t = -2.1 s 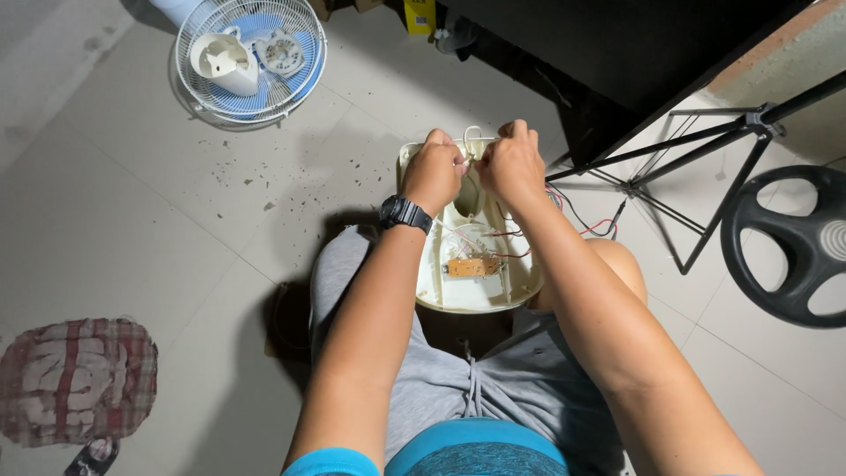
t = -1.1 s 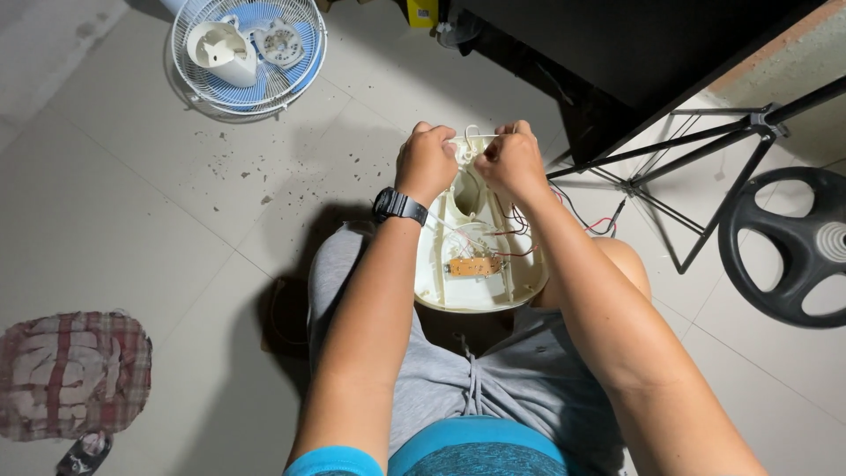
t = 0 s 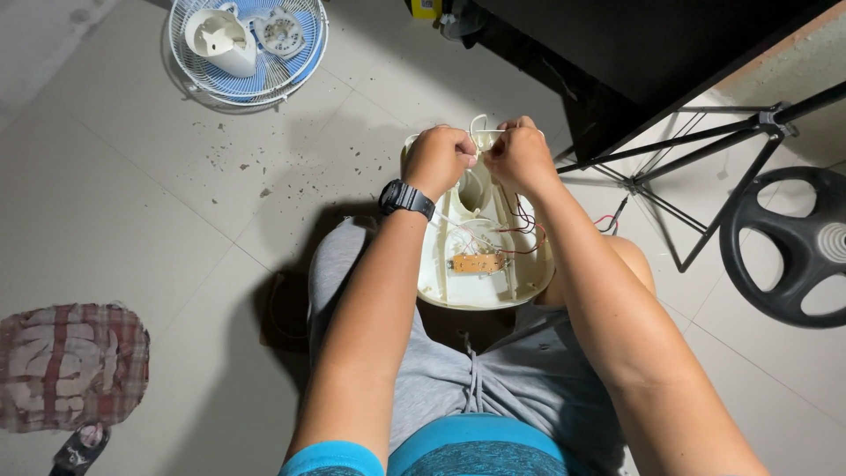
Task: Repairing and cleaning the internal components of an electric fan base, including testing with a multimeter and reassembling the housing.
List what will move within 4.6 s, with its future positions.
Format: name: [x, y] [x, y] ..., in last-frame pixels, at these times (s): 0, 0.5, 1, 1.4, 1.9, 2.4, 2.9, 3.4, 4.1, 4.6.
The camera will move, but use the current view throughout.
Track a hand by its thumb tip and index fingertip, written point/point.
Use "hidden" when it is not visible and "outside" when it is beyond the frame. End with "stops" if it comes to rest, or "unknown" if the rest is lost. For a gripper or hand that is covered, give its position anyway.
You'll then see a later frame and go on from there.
left hand: [468, 162]/[471, 157] [466, 160]/[469, 159] [465, 160]/[462, 154] [470, 162]/[467, 135] [468, 166]/[467, 145] stops
right hand: [491, 159]/[493, 155] [500, 157]/[492, 153] [500, 161]/[492, 154] [484, 174]/[480, 166] [490, 182]/[488, 174] [490, 190]/[484, 184] [512, 203]/[505, 196] [502, 236]/[506, 239] [559, 186]/[571, 189] [511, 228]/[514, 229]

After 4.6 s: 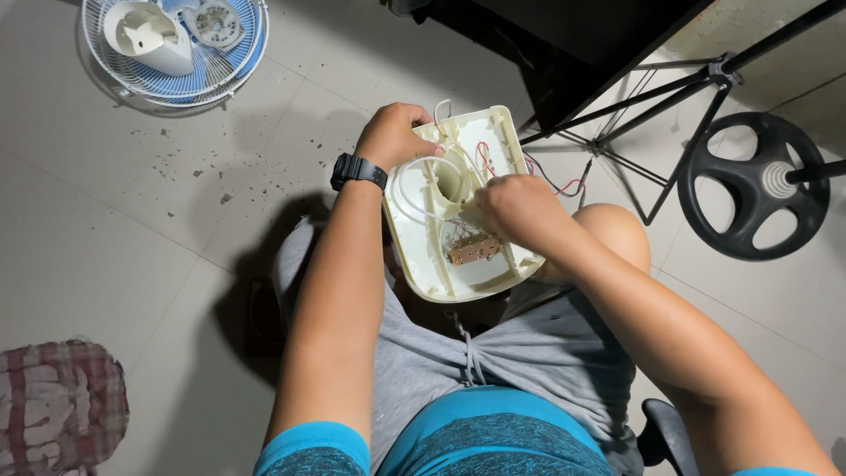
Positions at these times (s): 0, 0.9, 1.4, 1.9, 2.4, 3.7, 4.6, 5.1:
right hand: [486, 208]/[489, 208] [491, 222]/[503, 222] [492, 178]/[489, 174] [510, 210]/[508, 200] [503, 210]/[510, 209] [525, 201]/[503, 199] [511, 187]/[504, 179] [517, 176]/[507, 157]

